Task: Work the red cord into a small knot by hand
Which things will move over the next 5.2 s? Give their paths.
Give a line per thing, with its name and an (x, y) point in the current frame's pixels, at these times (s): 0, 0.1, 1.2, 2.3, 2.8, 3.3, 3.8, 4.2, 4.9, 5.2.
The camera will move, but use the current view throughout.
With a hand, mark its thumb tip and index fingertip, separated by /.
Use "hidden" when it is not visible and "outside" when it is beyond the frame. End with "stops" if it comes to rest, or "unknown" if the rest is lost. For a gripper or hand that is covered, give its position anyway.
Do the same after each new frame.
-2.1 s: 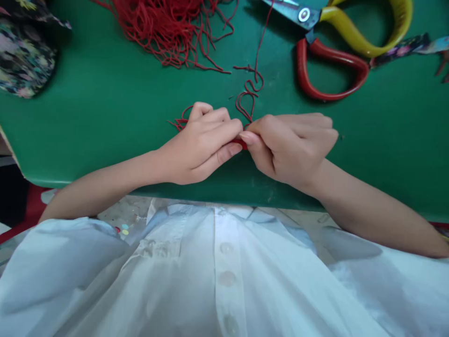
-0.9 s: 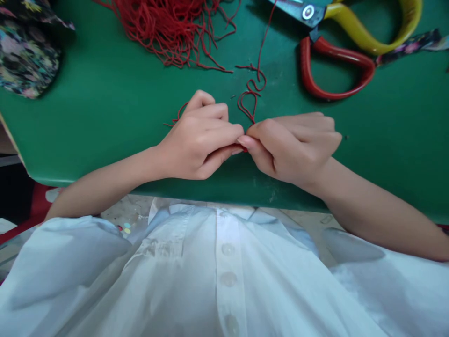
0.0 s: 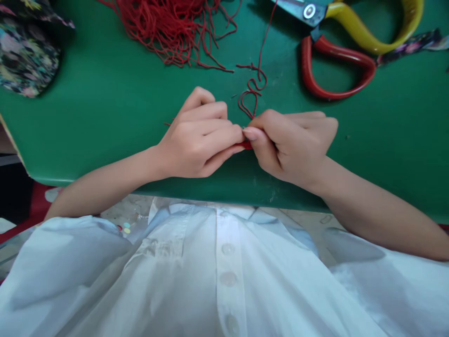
left hand: (240, 148)/(233, 145) (239, 148)/(233, 145) (242, 148)/(220, 148) (243, 145)/(220, 149) (242, 163)/(221, 148) (238, 158)/(224, 149) (241, 159)/(223, 151) (240, 142)/(222, 147) (240, 144)/(223, 143) (240, 149)/(224, 143)

